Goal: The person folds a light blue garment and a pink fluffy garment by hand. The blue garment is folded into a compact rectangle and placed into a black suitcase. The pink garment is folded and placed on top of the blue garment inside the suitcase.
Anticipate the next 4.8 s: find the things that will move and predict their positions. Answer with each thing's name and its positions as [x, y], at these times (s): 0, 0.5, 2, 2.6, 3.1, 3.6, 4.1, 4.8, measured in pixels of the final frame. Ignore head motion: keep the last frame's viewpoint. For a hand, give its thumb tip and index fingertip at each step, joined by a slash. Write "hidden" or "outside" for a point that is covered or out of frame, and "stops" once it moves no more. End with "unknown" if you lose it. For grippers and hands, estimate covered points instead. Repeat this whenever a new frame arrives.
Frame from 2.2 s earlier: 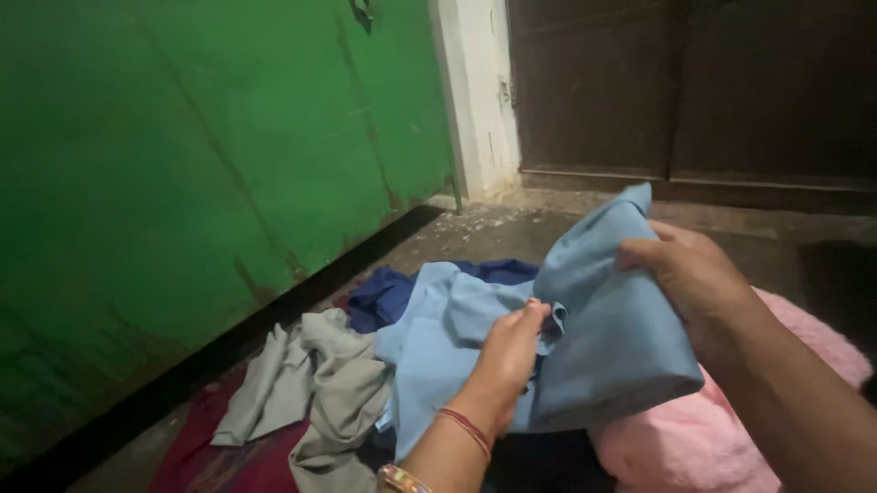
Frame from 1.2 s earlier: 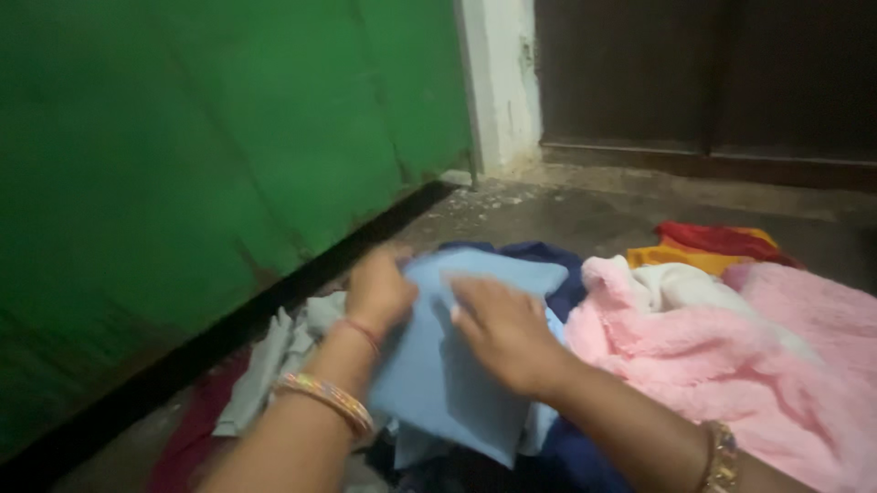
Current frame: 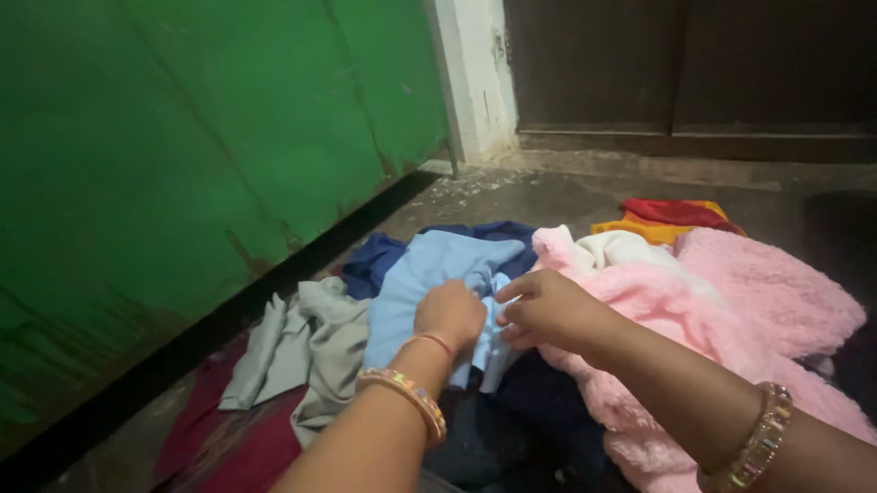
light blue zip-up collared top: [445, 294] [460, 268] [581, 316] [550, 305] [593, 321] [597, 328] [585, 321] [574, 323]
left hand: [478, 301]/[465, 304] [441, 211]/[459, 233] [480, 360]/[464, 359] [578, 283]/[536, 246] [561, 227]/[550, 207] [547, 238]/[540, 237] [522, 212]/[519, 232] [504, 232]/[504, 242]
right hand: [507, 313]/[498, 302] [426, 310]/[471, 240] [679, 417]/[638, 358] [612, 314]/[638, 268] [628, 227]/[633, 189] [588, 229]/[613, 244] [653, 255]/[642, 249] [590, 245]/[602, 258]

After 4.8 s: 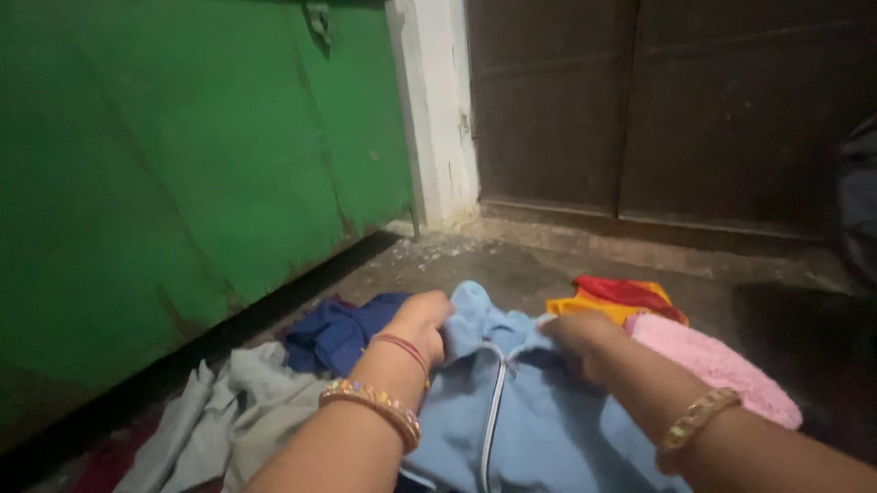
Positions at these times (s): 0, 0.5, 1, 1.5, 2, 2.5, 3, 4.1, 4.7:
light blue zip-up collared top: [521, 404] [538, 405] [536, 409] [532, 405] [530, 412] [538, 414] [551, 418] [626, 417] outside
left hand: [453, 304]/[454, 314] [480, 292]/[474, 292] [440, 333]/[432, 337] [433, 320]/[430, 321] [499, 324]/[467, 302] [445, 351]/[409, 358] [466, 365]/[433, 341] [559, 314]/[557, 319] outside
right hand: [536, 323]/[548, 336] [567, 289]/[566, 309] [571, 303]/[562, 318] [585, 337]/[565, 325] [517, 359]/[552, 321] [635, 405]/[666, 371] [669, 442]/[699, 415] [796, 442]/[742, 422] outside

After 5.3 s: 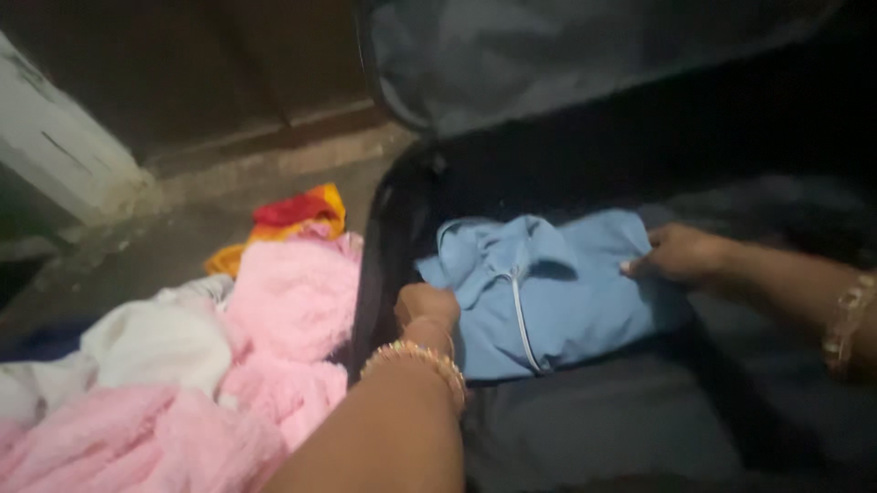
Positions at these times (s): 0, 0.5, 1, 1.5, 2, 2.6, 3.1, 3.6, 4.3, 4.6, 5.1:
light blue zip-up collared top: [548, 294] [548, 305] [536, 292] [522, 293] [458, 346] stops
pink fluffy garment with white lining: [144, 418] [144, 418] [144, 418] [144, 418] [144, 418] [191, 446] [202, 444] [221, 391] [283, 358] [272, 319] [301, 355]
left hand: [451, 277]/[434, 283] [449, 281]/[423, 264] [537, 316]/[499, 266] [547, 268]/[523, 245] [163, 328]/[202, 292] [197, 486]/[151, 423] [106, 444]/[86, 403] outside [71, 410]/[93, 383] [15, 228]/[12, 229] [179, 283]/[173, 287]
right hand: [618, 258]/[631, 242] [623, 287]/[648, 242] [571, 338]/[575, 281] [560, 307]/[558, 269] [241, 352]/[285, 299] [163, 483]/[149, 430] [165, 468]/[157, 388] outside [234, 319]/[279, 240] [93, 375]/[270, 244] [191, 366]/[243, 274]

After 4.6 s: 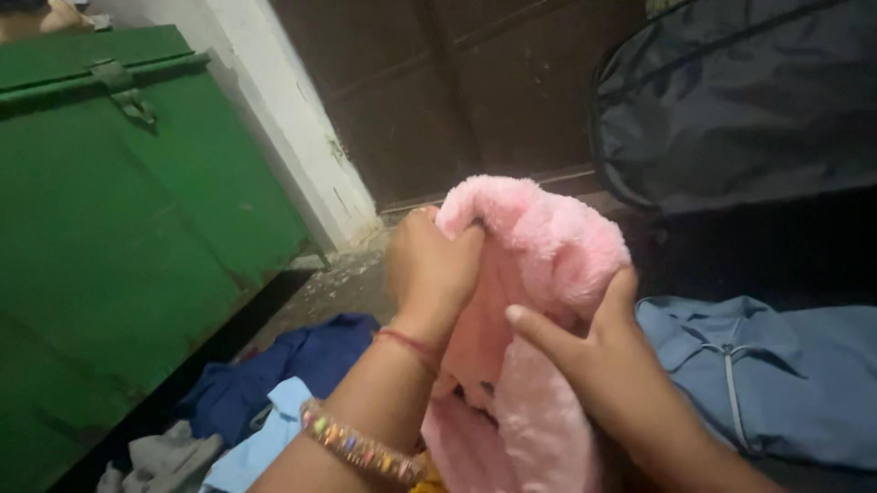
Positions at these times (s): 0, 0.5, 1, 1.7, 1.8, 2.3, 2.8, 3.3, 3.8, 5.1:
pink fluffy garment with white lining: [521, 329] [523, 367] [517, 376] [515, 386] [515, 378] [505, 382] [500, 384] [519, 408] [504, 408] [529, 391]
left hand: [473, 230]/[457, 231] [499, 283]/[472, 287] [483, 336]/[455, 354] [472, 344]/[462, 320] [459, 402]/[463, 342] [452, 304]/[436, 311] [467, 300]/[449, 286] [513, 376]/[490, 336] [463, 294]/[455, 292] [474, 320]/[473, 297]
right hand: [514, 320]/[604, 263] [542, 334]/[564, 283] [495, 424]/[521, 343] [535, 353]/[527, 329] [536, 350]/[529, 330] [510, 372]/[533, 314] [558, 341]/[560, 274] [544, 323]/[562, 272] [535, 354]/[519, 341] [525, 330]/[529, 270]

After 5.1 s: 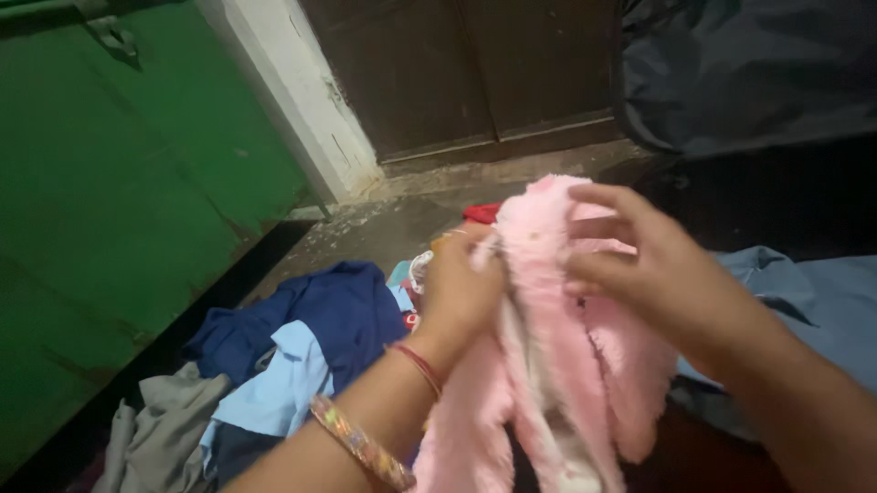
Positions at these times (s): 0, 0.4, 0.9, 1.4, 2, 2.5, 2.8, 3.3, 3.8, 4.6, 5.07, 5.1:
pink fluffy garment with white lining: [548, 336] [545, 316] [552, 319] [503, 313] [229, 299] [85, 392] [134, 417] [157, 424] [237, 433] [283, 392] [264, 428] [268, 428]
left hand: [497, 257]/[496, 233] [498, 187]/[501, 188] [525, 280]/[519, 195] [436, 225]/[439, 213] [2, 195]/[41, 166] outside/[90, 277] outside/[21, 273] outside/[6, 143] [83, 242]/[76, 101] [24, 138]/[176, 182] [19, 204]/[148, 239] [14, 215]/[146, 246]
right hand: [560, 262]/[563, 199] [523, 352]/[559, 224] [615, 226]/[604, 154] [514, 278]/[555, 136] [249, 31]/[250, 16] outside [232, 146]/[284, 167] [103, 368]/[196, 124] [326, 120]/[324, 110] [261, 269]/[334, 202] [235, 257]/[281, 238] [243, 241]/[284, 223]

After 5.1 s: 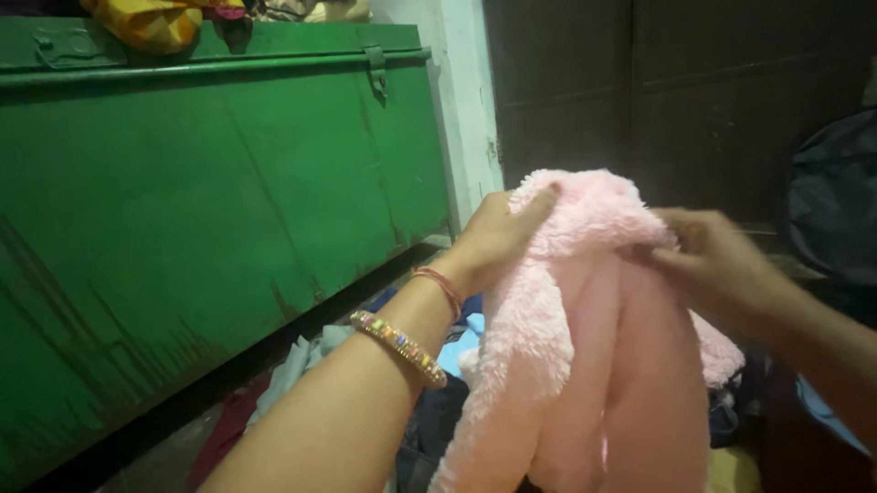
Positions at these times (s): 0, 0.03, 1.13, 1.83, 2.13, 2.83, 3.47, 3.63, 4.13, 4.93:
pink fluffy garment with white lining: [592, 336] [596, 336] [616, 349] [611, 345] [626, 356] [636, 348] [662, 369] [664, 365] [613, 378] [654, 381]
left hand: [561, 199]/[553, 227] [565, 203]/[554, 230] [574, 250]/[606, 203] [586, 221]/[600, 214] [595, 279]/[613, 262] [590, 303]/[621, 278] [607, 302]/[638, 284] [612, 310]/[655, 279] [606, 294]/[637, 274] [649, 348]/[655, 291]
right hand: [621, 247]/[619, 246] [628, 241]/[624, 240] [612, 263]/[582, 236] [643, 299]/[642, 234] [664, 290]/[646, 267] [687, 263]/[668, 250] [687, 315]/[652, 298] [709, 294]/[681, 285] [651, 283]/[614, 301] [667, 337]/[641, 324]

